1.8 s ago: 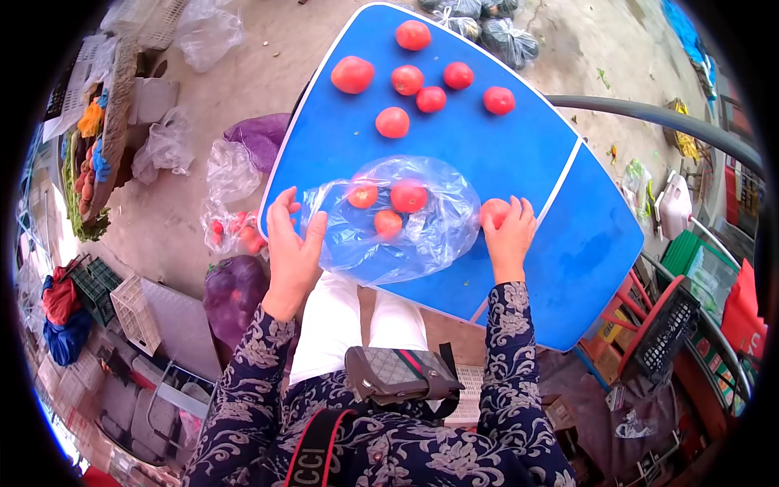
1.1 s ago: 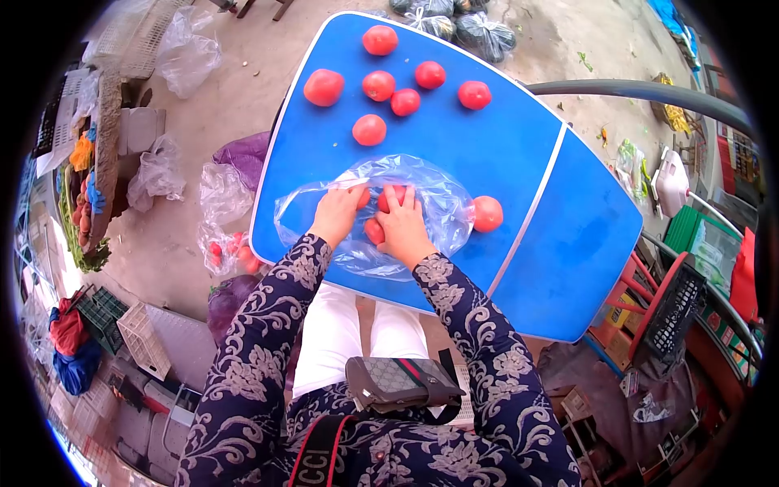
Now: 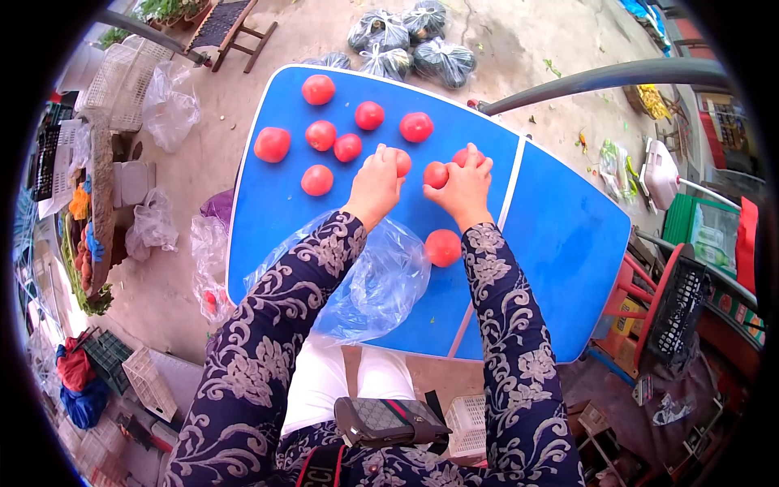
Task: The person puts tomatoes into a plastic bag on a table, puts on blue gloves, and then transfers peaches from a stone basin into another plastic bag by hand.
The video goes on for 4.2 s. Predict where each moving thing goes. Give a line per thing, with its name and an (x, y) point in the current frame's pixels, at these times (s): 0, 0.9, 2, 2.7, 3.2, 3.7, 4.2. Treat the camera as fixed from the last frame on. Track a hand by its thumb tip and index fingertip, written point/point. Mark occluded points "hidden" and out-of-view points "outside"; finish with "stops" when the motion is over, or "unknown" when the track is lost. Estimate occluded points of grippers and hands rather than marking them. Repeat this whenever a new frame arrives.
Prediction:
orange-red tomato: (442, 247) (447, 234) (431, 275) (433, 257) (430, 261) (414, 260) (470, 234)
clear plastic bag: (363, 278) (370, 289) (415, 263) (416, 254) (437, 259) (409, 238) (468, 228)
left hand: (401, 178)/(394, 154) (335, 269)/(331, 262) (396, 310)/(397, 302) (358, 252)/(358, 251) (389, 250)/(396, 243) (399, 252)/(412, 246) (374, 263)/(384, 255)
right hand: (431, 189)/(449, 172) (455, 230)/(447, 216) (433, 278)/(435, 254) (476, 257)/(475, 257) (499, 259)/(498, 259) (420, 272)/(418, 244) (452, 252)/(469, 220)

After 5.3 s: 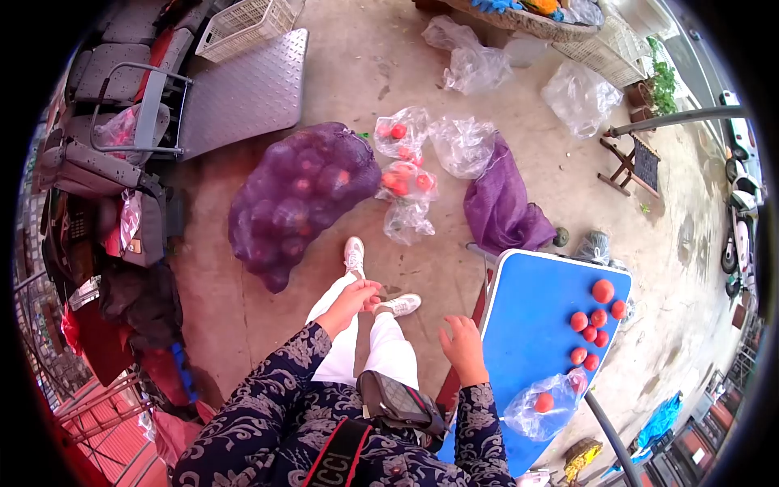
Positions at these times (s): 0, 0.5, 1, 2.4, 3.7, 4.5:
left hand: (373, 288)/(379, 288) (297, 195)/(305, 196) (293, 150)/(300, 152) outside outside outside
right hand: (444, 331)/(449, 318) (371, 251)/(379, 240) (373, 222)/(381, 215) outside outside outside

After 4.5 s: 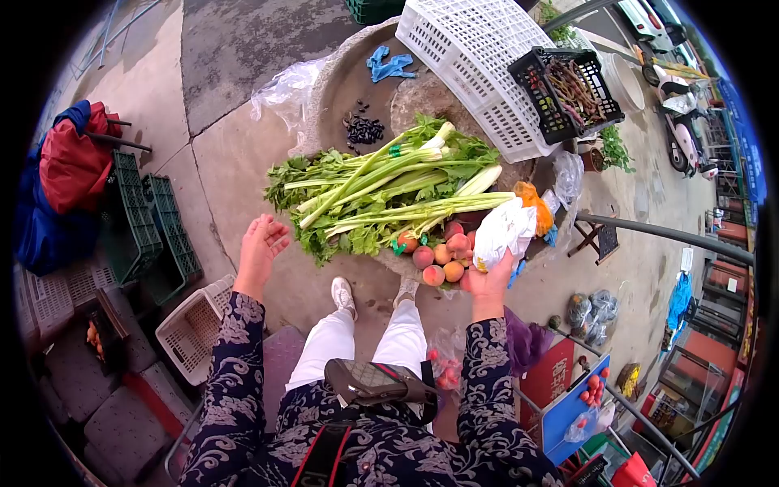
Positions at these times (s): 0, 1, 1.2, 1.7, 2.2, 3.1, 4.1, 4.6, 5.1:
white plastic bag: (504, 233) (427, 250) (456, 252) (475, 239) (470, 239) (502, 233) (442, 244) (391, 237) (394, 295)
crumpled stained white tissue: hidden (484, 251) (515, 247) (549, 244) (571, 230) (587, 275) hidden hidden hidden
small yellow packet: hidden (420, 254) (442, 265) (482, 246) (515, 230) (545, 245) stops
left hand: (263, 217)/(274, 219) (384, 228)/(389, 221) (431, 229)/(436, 227) (485, 210)/(499, 216) (466, 199)/(475, 204) (500, 200)/(507, 207) (441, 262)/(431, 227) (381, 205)/(384, 216) (380, 288)/(385, 282)
right hand: (507, 243)/(489, 229) (484, 253)/(483, 243) (513, 247)/(503, 240) (505, 266)/(525, 233) (540, 235)/(543, 227) (585, 278)/(578, 274) (429, 230)/(430, 222) (380, 263)/(389, 254) (417, 308)/(417, 295)

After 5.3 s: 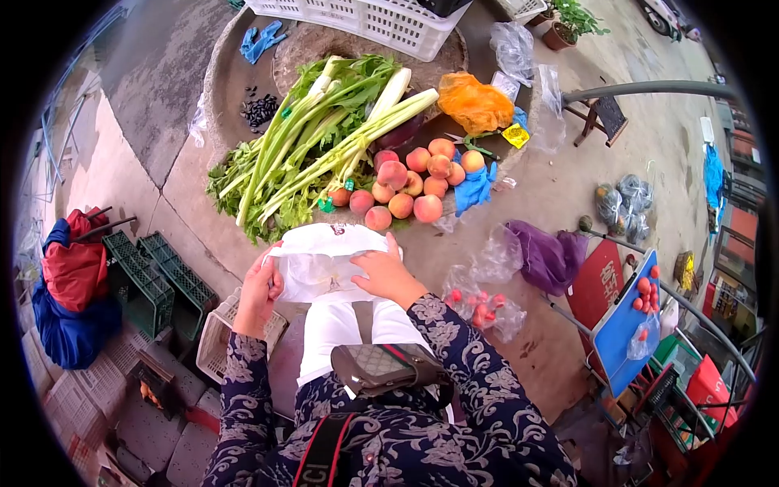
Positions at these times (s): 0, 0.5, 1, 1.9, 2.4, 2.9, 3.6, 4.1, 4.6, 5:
white plastic bag: (326, 262) (265, 178) (266, 161) (268, 161) (319, 124) (301, 125) stops
blue disposable glove: (475, 189) (475, 189) (475, 189) (468, 189) (334, 179) (277, 195) (332, 320) (310, 399) (280, 444) (261, 451)
left hand: (270, 256)/(281, 244) (222, 213)/(229, 206) (288, 193)/(281, 180) (242, 172)/(240, 165) (279, 180)/(276, 158) (271, 202)/(282, 196) (323, 308)/(345, 308) (299, 340)/(346, 351) (251, 408)/(263, 381) (272, 423)/(267, 409)
right hand: (360, 274)/(357, 267) (448, 196)/(449, 194) (485, 183)/(494, 184) (515, 202)/(503, 197) (384, 177)/(370, 168) (320, 168)/(323, 161) (353, 327)/(359, 319) (317, 439)/(329, 389) (283, 416)/(283, 401) (298, 450)/(297, 439)

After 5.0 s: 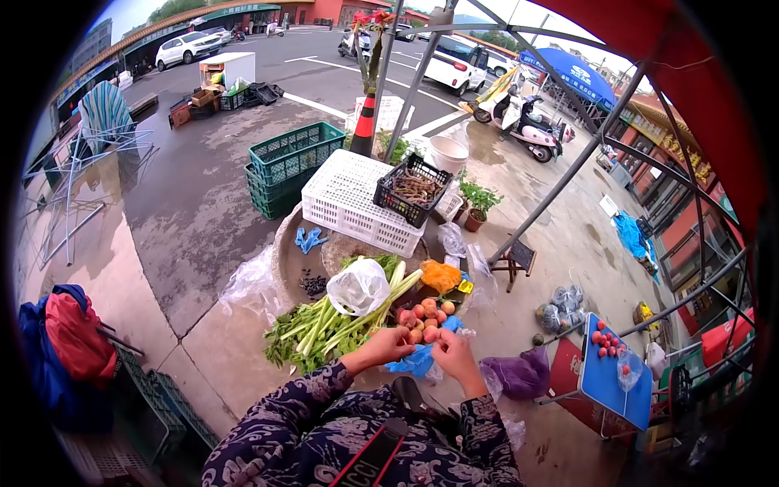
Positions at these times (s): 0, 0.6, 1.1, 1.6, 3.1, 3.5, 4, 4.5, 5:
blue disposable glove: (414, 359) (437, 366) (418, 350) (432, 334) (452, 323) (460, 321) (461, 317) (453, 324) (474, 328)
left hand: (414, 350)/(409, 349) (438, 342)/(434, 343) (426, 331)/(423, 327) (433, 325)/(433, 324) (465, 351)/(461, 349) (470, 355)/(465, 352) (444, 330)/(447, 318) (427, 289)/(434, 296) (439, 315)/(430, 303)
right hand: (434, 346)/(433, 338) (445, 340)/(448, 335) (458, 333)/(458, 330) (434, 346)/(433, 337) (457, 318)/(444, 313) (460, 301)/(448, 305) (465, 302)/(454, 295) (436, 315)/(431, 306) (456, 313)/(447, 288)

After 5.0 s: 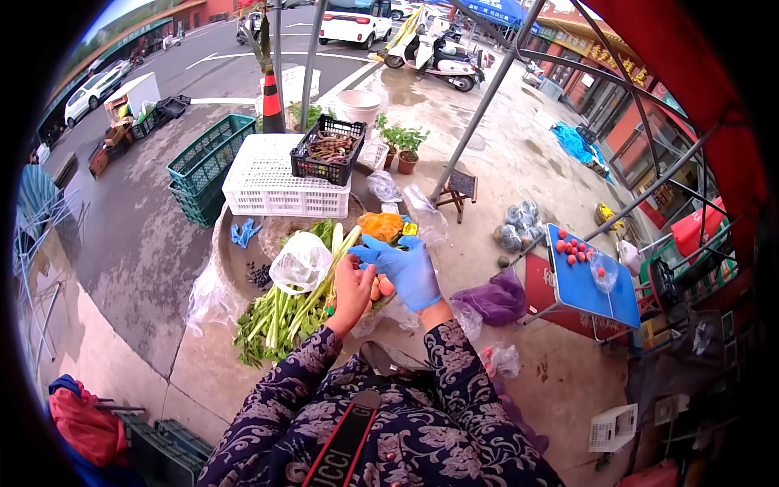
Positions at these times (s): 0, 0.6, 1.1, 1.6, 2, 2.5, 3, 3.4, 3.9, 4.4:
blue disposable glove: (405, 270) (411, 266) (402, 271) (394, 267) (397, 266) (387, 270) (389, 265) (392, 258) (397, 272) (402, 272)
left hand: (372, 267)/(360, 257) (413, 304)/(409, 288) (399, 296)/(395, 291) (386, 286)/(386, 291) (384, 280)/(382, 282) (351, 268)/(358, 271) (355, 268)/(361, 273) (398, 292)/(390, 277) (394, 298)/(387, 291) (385, 294)/(380, 293)
right hand: (380, 260)/(363, 237) (412, 242)/(398, 235) (398, 248)/(394, 255) (392, 250)/(382, 248) (392, 247)/(379, 240) (371, 256)/(355, 246) (397, 239)/(368, 231) (385, 236)/(375, 243) (386, 253)/(385, 260) (397, 251)/(395, 258)

